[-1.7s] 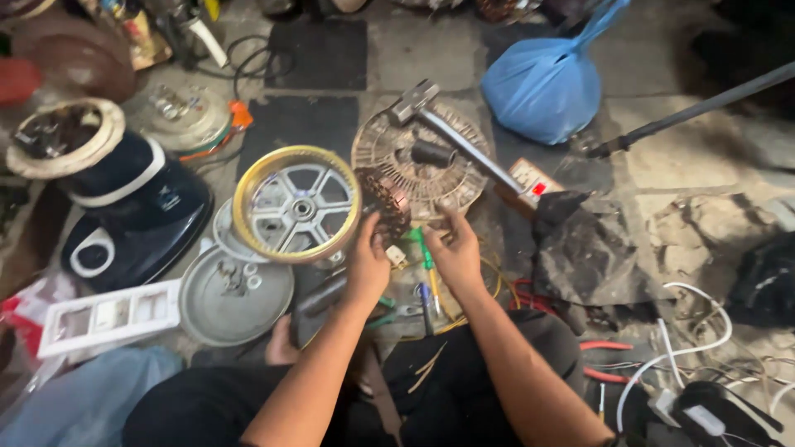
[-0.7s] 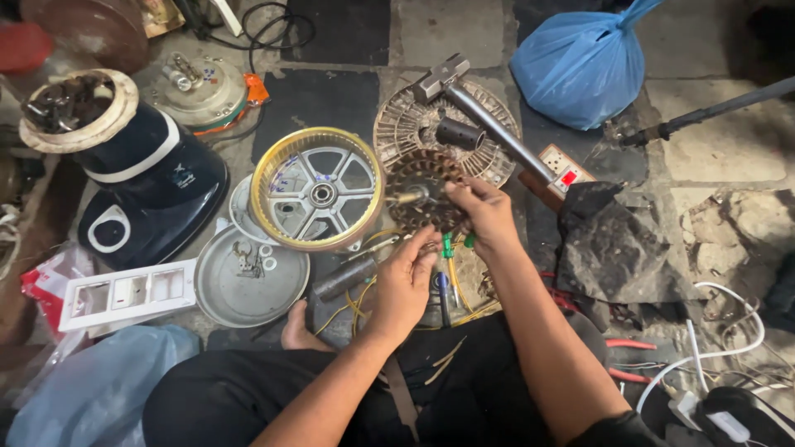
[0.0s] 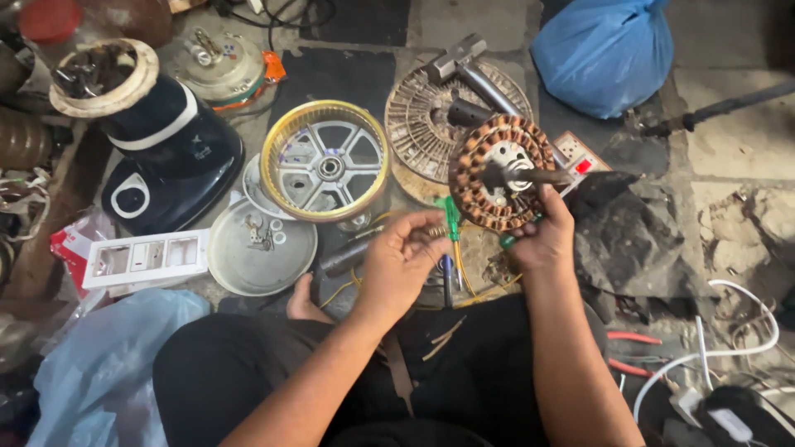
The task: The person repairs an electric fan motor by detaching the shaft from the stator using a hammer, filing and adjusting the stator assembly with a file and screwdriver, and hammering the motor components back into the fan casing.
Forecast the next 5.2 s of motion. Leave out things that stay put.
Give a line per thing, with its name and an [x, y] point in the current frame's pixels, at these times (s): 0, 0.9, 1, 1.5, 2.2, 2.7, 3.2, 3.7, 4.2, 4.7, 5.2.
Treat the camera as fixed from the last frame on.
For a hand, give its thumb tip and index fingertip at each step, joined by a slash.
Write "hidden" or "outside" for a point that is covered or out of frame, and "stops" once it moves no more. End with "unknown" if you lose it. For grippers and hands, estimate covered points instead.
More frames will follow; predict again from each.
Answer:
copper-wound stator with shaft: [502, 174] [471, 220] [470, 220] [470, 223] [466, 226] [469, 224] [421, 225] [297, 235] [182, 177] [144, 187] [157, 188]
small green-handled screwdriver: [507, 241] [440, 291] [440, 292] [444, 294] [446, 297] [452, 290] [474, 279] hidden hidden hidden hidden
left hand: [446, 245]/[443, 218] [441, 235]/[440, 206] [441, 234]/[440, 204] [441, 236]/[441, 214] [449, 240]/[446, 209] [447, 250]/[429, 203] [440, 251]/[427, 218] [386, 208]/[388, 187] [250, 171]/[247, 141] [320, 210]/[254, 132] [320, 214]/[261, 136]
right hand: [545, 183]/[531, 183] [455, 241]/[448, 240] [452, 242]/[446, 238] [460, 226]/[440, 224] [460, 232]/[444, 239] [473, 214]/[450, 216] [498, 214]/[485, 200] [438, 140]/[441, 140] [314, 102]/[340, 109] [292, 118]/[313, 112] [298, 126]/[320, 122]

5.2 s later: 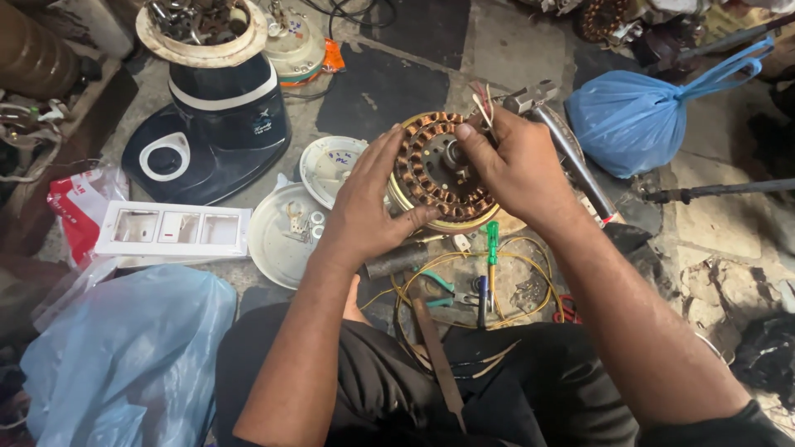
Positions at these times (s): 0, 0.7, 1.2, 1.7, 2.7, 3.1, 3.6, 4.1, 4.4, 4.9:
copper-wound stator with shaft: [446, 164] [442, 171] [449, 172] [453, 172] [494, 171] stops
dark cloth rag: [636, 248] [636, 248] [636, 248] [636, 248] [636, 248] [660, 254] [733, 308] [573, 276] [550, 299] [545, 279]
left hand: [435, 217]/[398, 128] [439, 216]/[402, 128] [422, 201]/[403, 133] [426, 197]/[410, 137] [398, 214]/[385, 201] [527, 304]/[527, 274] [618, 258]/[627, 272] [543, 302]/[543, 293] [527, 289]/[504, 261] [351, 211]/[324, 197]
right hand: [460, 130]/[467, 131] [458, 133]/[473, 134] [461, 140]/[474, 111] [464, 133]/[471, 125] [609, 266]/[620, 258] [597, 281]/[646, 270] [640, 292]/[670, 274] [568, 245]/[567, 240] [526, 263]/[517, 258] [550, 258]/[567, 255]

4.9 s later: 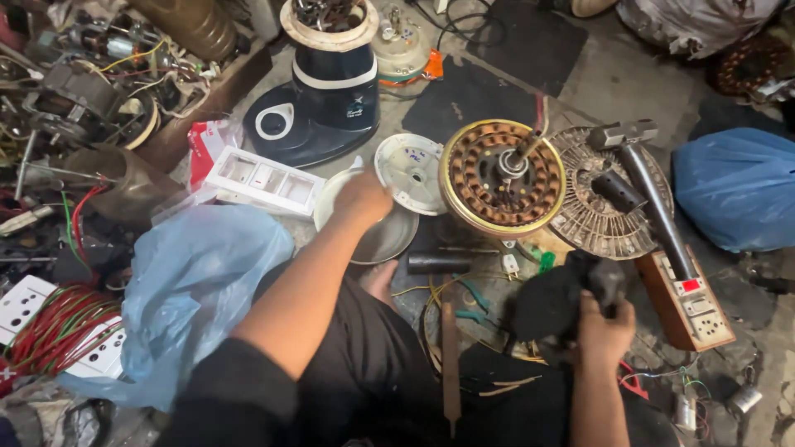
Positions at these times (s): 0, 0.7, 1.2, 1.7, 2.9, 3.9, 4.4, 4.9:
round brown and white fan cover: [414, 174] [390, 107] [619, 243] [719, 256] [506, 111] [514, 106] [725, 115] [527, 112]
dark cloth rag: [565, 298] [531, 279] [531, 275] stops
left hand: [397, 199]/[377, 183] [376, 137]/[359, 116] [486, 260]/[490, 264] [524, 156]/[518, 110] [517, 116]/[523, 106] [432, 76]/[442, 73] [533, 113]/[547, 92] [527, 123]/[531, 106]
right hand: [584, 287]/[605, 290] [576, 281]/[592, 277] [784, 250]/[687, 200] [706, 290]/[696, 274] [588, 123]/[572, 104] [624, 92]/[619, 69] [664, 137]/[647, 112] [606, 127]/[593, 102]

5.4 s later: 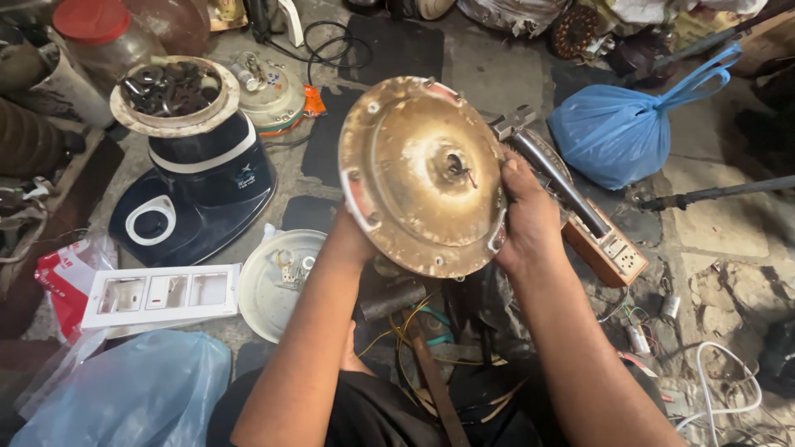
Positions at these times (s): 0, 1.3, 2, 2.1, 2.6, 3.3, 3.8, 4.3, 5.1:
round brown and white fan cover: [426, 176] [423, 209] [429, 207] [428, 209] [433, 213] [441, 208] stops
dark cloth rag: [484, 304] [484, 304] [484, 304] [484, 304] [484, 304] [489, 320] [467, 299] [490, 316] [490, 316]
short dark metal pipe with holes: [524, 180] [524, 180] [524, 180] [524, 180] [524, 180] [524, 180] [524, 180] [550, 186] [618, 146]
left hand: [398, 188]/[400, 162] [354, 159]/[361, 156] [355, 145]/[366, 157] [352, 147]/[360, 159] [368, 169]/[364, 168] [331, 181]/[305, 168] [388, 321]/[386, 316] [479, 353]/[492, 362] [498, 180]/[491, 164]
right hand: [511, 161]/[486, 142] [490, 179]/[490, 169] [485, 152]/[462, 154] [484, 151]/[459, 159] [467, 170]/[468, 158] [475, 287]/[474, 277] [480, 285]/[499, 272] [554, 207]/[570, 175] [658, 167]/[665, 115]

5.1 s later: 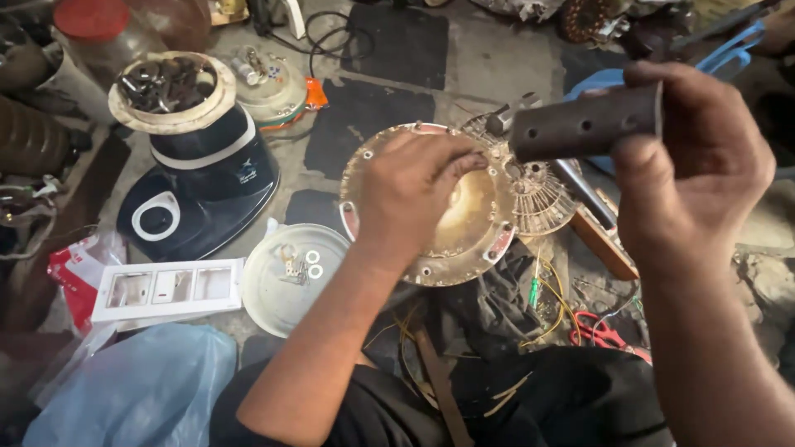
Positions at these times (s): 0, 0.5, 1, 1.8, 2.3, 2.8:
short dark metal pipe with holes: [586, 123] [473, 122] [581, 69] [470, 143] [418, 162] [422, 159]
left hand: [478, 161]/[469, 145] [444, 179]/[423, 97] [457, 167]/[448, 131] [453, 157]/[450, 135] [438, 197]/[428, 128] [445, 192]/[431, 137]
right hand: [623, 144]/[639, 89] [496, 123]/[520, 68] [661, 101]/[637, 72] [540, 138]/[554, 98] [443, 162]/[458, 108] [575, 158]/[594, 129]

